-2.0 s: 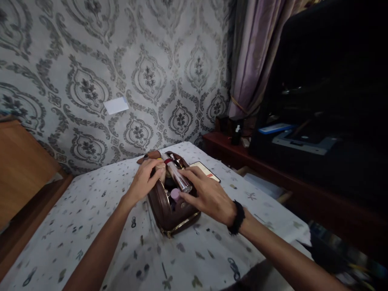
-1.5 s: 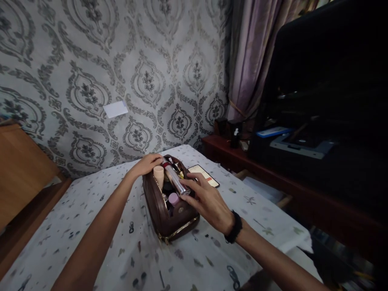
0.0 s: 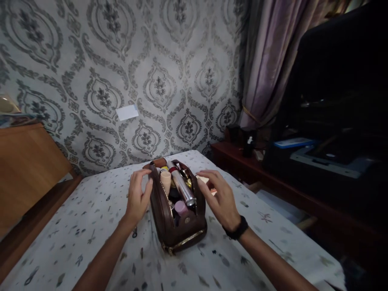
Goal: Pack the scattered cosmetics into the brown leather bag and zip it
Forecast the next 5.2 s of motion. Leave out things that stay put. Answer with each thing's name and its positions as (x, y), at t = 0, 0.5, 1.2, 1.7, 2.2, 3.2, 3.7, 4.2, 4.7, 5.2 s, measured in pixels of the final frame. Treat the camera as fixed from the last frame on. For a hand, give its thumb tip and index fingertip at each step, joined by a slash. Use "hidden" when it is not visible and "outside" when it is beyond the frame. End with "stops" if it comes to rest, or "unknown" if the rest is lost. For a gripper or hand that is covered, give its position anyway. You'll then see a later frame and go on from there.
left hand: (149, 180)/(151, 173) (151, 171)/(152, 165) (153, 172)/(154, 166) (171, 189)/(169, 173) (189, 201)/(192, 187) (186, 196)/(186, 184) (172, 166)/(170, 168) (173, 155)/(163, 164) (172, 162)/(165, 169) (171, 159)/(165, 165)
right hand: (198, 180)/(194, 175) (176, 163)/(172, 158) (169, 169)/(165, 164) (172, 159)/(168, 166) (171, 158)/(171, 168) (169, 167)/(164, 166) (172, 165)/(169, 169) (172, 163)/(173, 171) (170, 169)/(170, 174) (170, 170)/(172, 175)

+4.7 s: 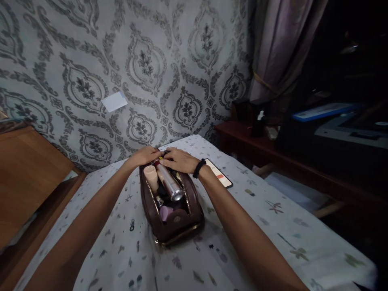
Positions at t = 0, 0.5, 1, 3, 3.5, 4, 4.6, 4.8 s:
silver spray bottle with red band: (169, 181) (170, 180) (169, 184) (173, 164) (184, 150) stops
small round gold jar: hidden hidden hidden hidden (167, 176) (167, 176) (168, 171) (173, 189)
left hand: (164, 153)/(158, 160) (162, 150)/(158, 157) (152, 169)/(153, 175) (165, 166)/(175, 158) (160, 160)/(163, 159) (167, 178)/(160, 176) (168, 172)/(160, 170) (173, 189)/(163, 187)
right hand: (160, 161)/(162, 166) (160, 162)/(164, 167) (159, 164)/(154, 159) (162, 139)/(165, 151) (171, 135)/(172, 137) stops

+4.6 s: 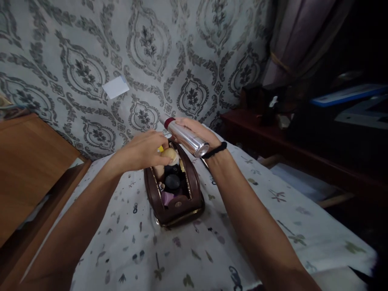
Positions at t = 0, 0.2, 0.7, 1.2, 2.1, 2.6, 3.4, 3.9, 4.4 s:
silver spray bottle with red band: (187, 137) (187, 137) (186, 138) (186, 138) (185, 139) (182, 140) (173, 162) (170, 177) (171, 178)
small round gold jar: (171, 157) (175, 174) (175, 180) (180, 184) (181, 189) (184, 192) stops
beige-capped cosmetic bottle: (159, 171) (159, 171) (159, 171) (159, 171) (159, 171) (159, 171) (159, 171) (154, 165) (150, 160)
left hand: (170, 159)/(163, 157) (175, 174)/(165, 173) (179, 181)/(169, 180) (176, 187)/(176, 183) (180, 191)/(184, 188) (181, 193)/(184, 192) (155, 156)/(159, 154) (151, 156)/(156, 156) (151, 158)/(160, 157)
right hand: (175, 122)/(176, 125) (175, 121)/(177, 125) (175, 122)/(176, 125) (174, 121)/(176, 125) (173, 124)/(176, 126) (171, 125)/(169, 125) (159, 148)/(161, 138) (160, 156)/(163, 157) (163, 158)/(163, 158)

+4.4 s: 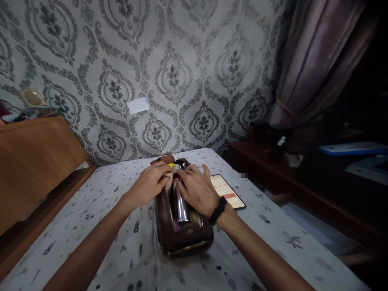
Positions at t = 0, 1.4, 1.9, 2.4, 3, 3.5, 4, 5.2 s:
silver spray bottle with red band: (180, 199) (181, 200) (181, 200) (181, 200) (181, 200) (181, 200) (182, 202) (192, 199)
left hand: (167, 175)/(175, 176) (158, 156)/(158, 159) (160, 152)/(161, 153) (164, 156)/(164, 149) (169, 165)/(166, 157) (179, 190)/(187, 176) (176, 188)/(189, 194) (181, 205)/(191, 176)
right hand: (178, 178)/(176, 177) (178, 151)/(177, 156) (170, 147)/(169, 148) (170, 148)/(171, 148) (171, 150)/(177, 150) stops

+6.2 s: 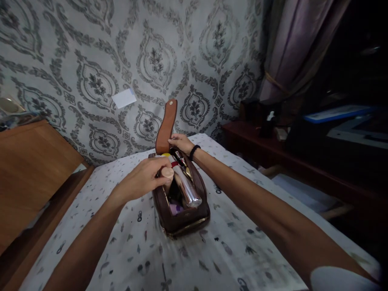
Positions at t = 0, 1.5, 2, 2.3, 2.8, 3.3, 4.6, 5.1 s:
silver spray bottle with red band: (186, 185) (180, 176) (180, 176) (180, 176) (180, 176) hidden hidden hidden
left hand: (167, 176)/(169, 176) (178, 190)/(188, 187) (164, 174)/(164, 172) (165, 170)/(170, 167) (164, 168)/(169, 165) (160, 171)/(162, 157) (160, 165)/(157, 154) (165, 180)/(165, 176)
right hand: (165, 141)/(170, 141) (164, 140)/(171, 142) (167, 142)/(171, 141) (166, 143)/(169, 140) (164, 143)/(168, 144) (171, 154)/(170, 154) (171, 155)/(166, 149) (173, 157)/(167, 150)

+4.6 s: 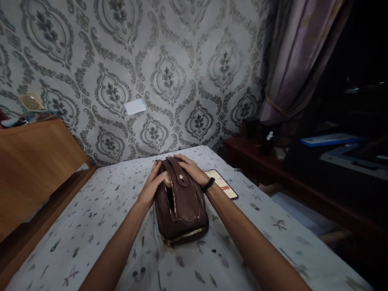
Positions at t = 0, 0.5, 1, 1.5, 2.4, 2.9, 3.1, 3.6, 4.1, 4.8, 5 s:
beige-capped cosmetic bottle: (167, 180) (170, 186) (174, 193) (172, 196) hidden hidden hidden hidden hidden hidden hidden
left hand: (165, 170)/(163, 160) (170, 185)/(170, 181) (168, 195)/(177, 184) (173, 200)/(178, 192) (165, 183)/(159, 169) (166, 187)/(161, 172) (170, 190)/(161, 172) (173, 201)/(160, 174) (172, 208)/(161, 179) (164, 157)/(160, 163) (166, 157)/(162, 161)
right hand: (176, 162)/(171, 156) (178, 164)/(172, 157) (179, 165)/(172, 157) (178, 165)/(172, 157) (175, 165)/(170, 157) (176, 164)/(171, 157) (175, 164)/(170, 158) (167, 192)/(176, 168) (165, 192)/(176, 173) stops

